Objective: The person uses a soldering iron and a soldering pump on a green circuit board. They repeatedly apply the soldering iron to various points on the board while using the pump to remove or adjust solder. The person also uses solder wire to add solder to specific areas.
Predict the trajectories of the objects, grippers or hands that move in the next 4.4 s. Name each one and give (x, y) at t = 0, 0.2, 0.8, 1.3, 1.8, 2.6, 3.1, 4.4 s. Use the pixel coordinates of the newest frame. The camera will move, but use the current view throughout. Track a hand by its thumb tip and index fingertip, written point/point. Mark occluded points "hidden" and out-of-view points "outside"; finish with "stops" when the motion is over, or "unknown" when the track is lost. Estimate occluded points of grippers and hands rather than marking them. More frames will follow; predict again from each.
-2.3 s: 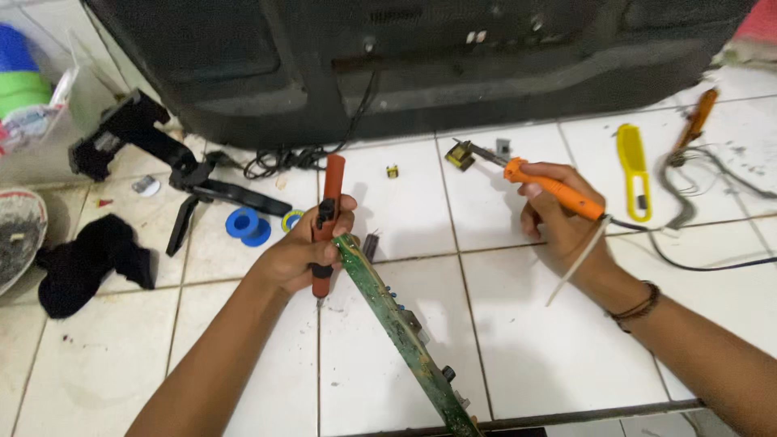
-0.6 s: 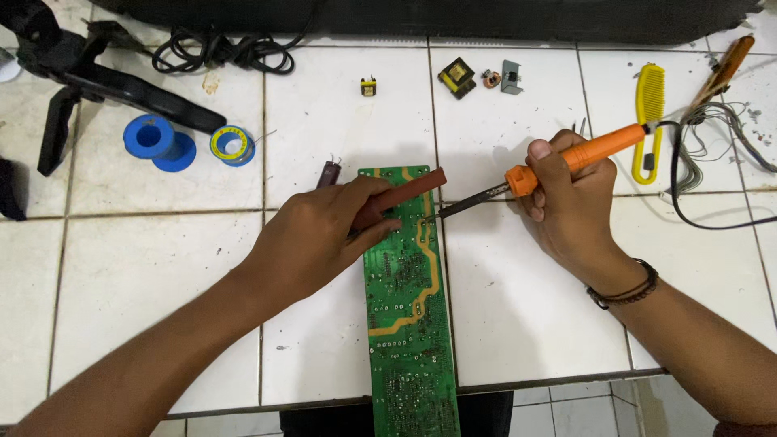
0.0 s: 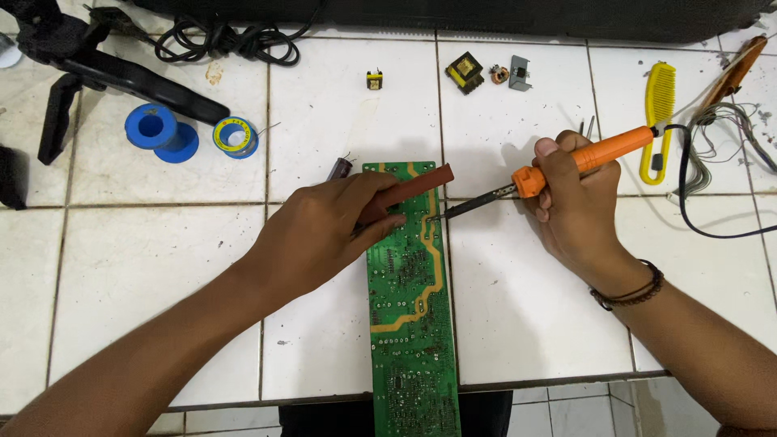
right hand: (539, 140)/(569, 178) (538, 140)/(566, 176) (537, 141)/(562, 173) (539, 143)/(567, 178) (537, 141)/(560, 173) (535, 148)/(548, 157) (536, 146)/(549, 158) (526, 144)/(537, 160)

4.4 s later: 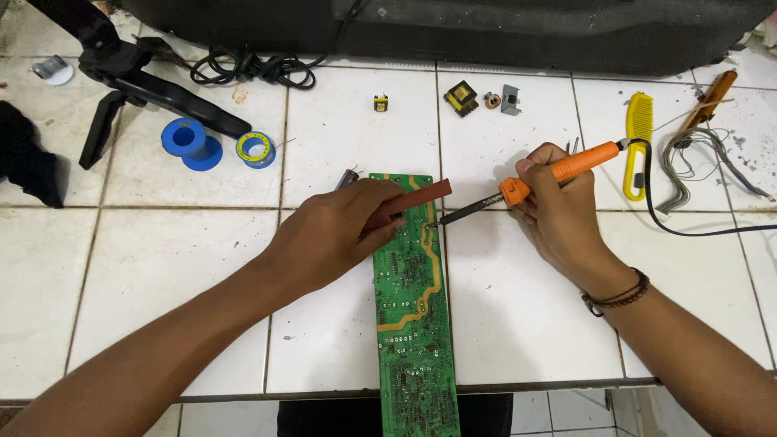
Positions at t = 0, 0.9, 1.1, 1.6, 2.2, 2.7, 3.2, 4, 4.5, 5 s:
green circuit board: (413, 310) (413, 310) (413, 310) (413, 310) (413, 310) (413, 310) (413, 310) (413, 310) (394, 315) (390, 312)
orange soldering iron: (534, 183) (529, 184) (524, 185) (520, 181) (513, 186) (514, 189) (519, 188) (511, 196) (507, 192) (498, 194)
red and black desoldering pump: (387, 211) (265, 164) (263, 181) (248, 197) (318, 229) (365, 261) (376, 271) (354, 271) (325, 245) (322, 242)
left hand: (394, 226)/(400, 195) (287, 192)/(294, 137) (287, 202)/(288, 160) (278, 218)/(265, 176) (342, 238)/(322, 213) (394, 267)/(363, 250) (402, 274)/(374, 257) (382, 275)/(355, 266) (348, 252)/(307, 234) (346, 249)/(304, 233)
right hand: (515, 161)/(526, 174) (508, 161)/(520, 175) (512, 169)/(526, 178) (503, 165)/(517, 179) (493, 180)/(501, 180) (492, 185)/(505, 187) (495, 176)/(515, 187) (496, 183)/(499, 196) (502, 172)/(499, 194) (491, 174)/(491, 192)

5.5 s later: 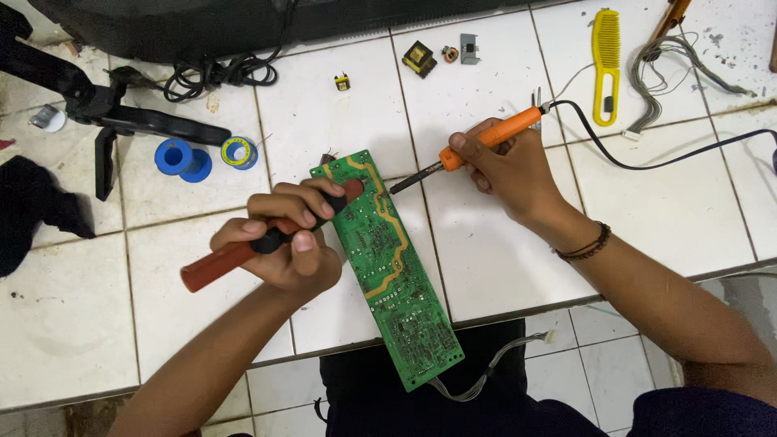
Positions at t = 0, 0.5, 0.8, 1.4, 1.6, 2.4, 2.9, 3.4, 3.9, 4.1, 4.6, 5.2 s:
orange soldering iron: (465, 149) (463, 151) (463, 151) (463, 152) (465, 150) (467, 151) (467, 151) (481, 144) (517, 125) (498, 127) (444, 123) (446, 130)
red and black desoldering pump: (276, 237) (283, 233) (283, 231) (299, 239) (300, 239) (313, 237) (318, 231) (415, 180) (139, 179) (132, 195) (210, 220) (199, 197)
left hand: (299, 235)/(257, 231) (307, 229)/(272, 226) (308, 228)/(276, 224) (320, 238)/(291, 232) (321, 240)/(292, 232) (332, 237)/(310, 230) (336, 230)/(315, 223) (419, 190)/(424, 151) (53, 286)/(181, 200) (44, 241)/(169, 221) (237, 218)/(202, 194) (183, 184)/(214, 209)
right hand: (450, 133)/(456, 149) (451, 134)/(454, 149) (453, 133)/(454, 148) (450, 134)/(454, 149) (453, 133)/(456, 148) (453, 140)/(457, 151) (453, 141)/(458, 152) (471, 132)/(475, 144) (525, 99)/(523, 128) (506, 106)/(499, 125) (439, 104)/(459, 127) (445, 117)/(450, 127)

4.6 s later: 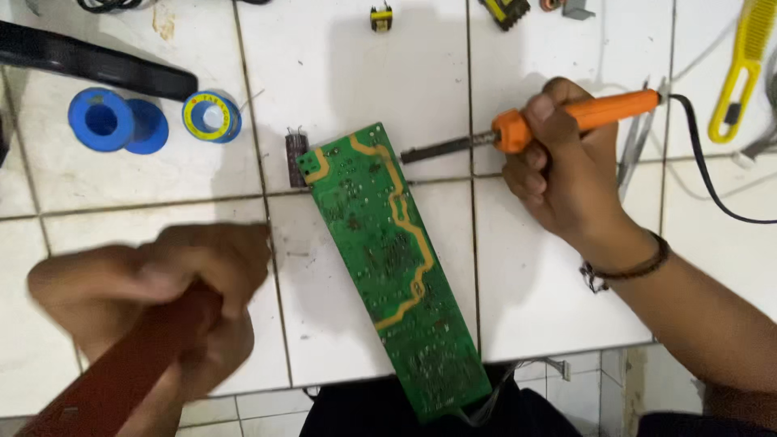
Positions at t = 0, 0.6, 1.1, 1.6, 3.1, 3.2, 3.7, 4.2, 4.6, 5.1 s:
green circuit board: (396, 274) (396, 274) (403, 281) (400, 278) (405, 280) (406, 278) (404, 276) (388, 268) (382, 267) (377, 273)
orange soldering iron: (534, 126) (533, 137) (552, 135) (561, 138) (568, 162) (569, 163) (565, 186) (529, 235) (517, 252) (504, 283)
red and black desoldering pump: (168, 334) (142, 284) (292, 197) (314, 191) (328, 187) (327, 187) (321, 182) (297, 167) stops
left hand: (217, 309)/(149, 291) (97, 341)/(173, 261) (335, 202)/(314, 156) (355, 208)/(325, 167) (381, 243)/(332, 156) (382, 242)/(333, 157) (373, 239)/(331, 158) (353, 221)/(318, 144) (348, 214)/(315, 133) (347, 208)/(314, 135)
right hand: (536, 97)/(555, 137) (539, 119)/(540, 132) (555, 105)/(552, 137) (559, 102)/(575, 144) (557, 133)/(596, 166) (557, 134)/(594, 169) (560, 162)/(583, 185) (523, 213)/(538, 236) (507, 232)/(528, 252) (478, 280)/(503, 275)

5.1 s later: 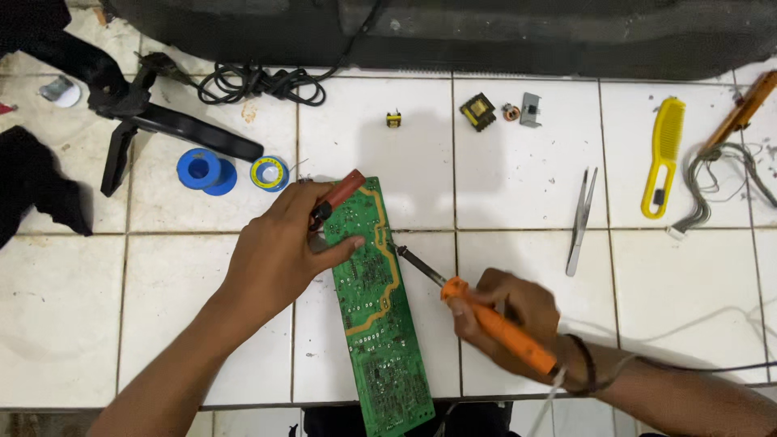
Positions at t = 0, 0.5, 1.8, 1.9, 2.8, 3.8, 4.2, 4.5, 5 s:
green circuit board: (376, 308) (345, 286) (339, 278) (340, 278) (341, 280) (345, 302) stops
orange soldering iron: (475, 308) (471, 250) (471, 234) (472, 233) (470, 236) stops
red and black desoldering pump: (324, 209) (307, 192) (310, 190) (313, 188) (284, 175) (257, 245) (285, 247) (290, 248) (288, 275)
left hand: (357, 243)/(338, 190) (337, 218)/(322, 172) (325, 192)/(319, 169) (326, 195)/(321, 172) (304, 173)/(289, 183) (291, 255)/(256, 231) (310, 263)/(269, 206) (321, 260)/(300, 222) (315, 282)/(297, 256)
right hand: (455, 306)/(474, 302) (459, 251)/(471, 250) (461, 236)/(462, 224) (462, 234)/(463, 223) (457, 236)/(462, 223) (456, 238)/(458, 225) stops

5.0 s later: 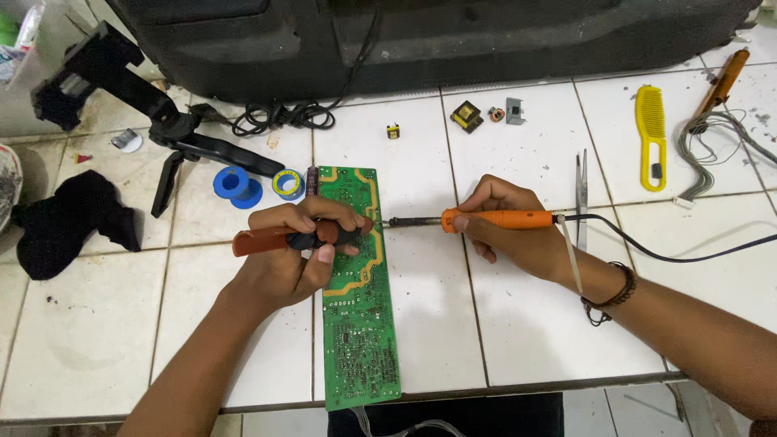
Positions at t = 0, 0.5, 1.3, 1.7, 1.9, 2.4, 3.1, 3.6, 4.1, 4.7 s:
orange soldering iron: (470, 220) (466, 220) (469, 217) (468, 218) (467, 217) (468, 218) (499, 183) (491, 197) (494, 201) (487, 196)
red and black desoldering pump: (303, 238) (267, 198) (292, 185) (290, 255) (299, 247) (303, 244) (185, 231) (196, 218) (202, 199) (183, 187)
left hand: (327, 244)/(310, 222) (277, 196)/(264, 176) (302, 184)/(282, 166) (317, 259)/(290, 234) (327, 254)/(319, 231) (328, 252)/(324, 233) (186, 250)/(133, 222) (187, 246)/(257, 215) (186, 195)/(218, 199) (143, 153)/(155, 146)
right hand: (457, 221)/(457, 213) (453, 226)/(455, 211) (456, 222)/(458, 211) (459, 221)/(460, 211) (456, 221)/(458, 211) (458, 223)/(458, 212) (504, 169)/(501, 184) (493, 182)/(492, 193) (494, 187)/(492, 196) (487, 182)/(489, 195)

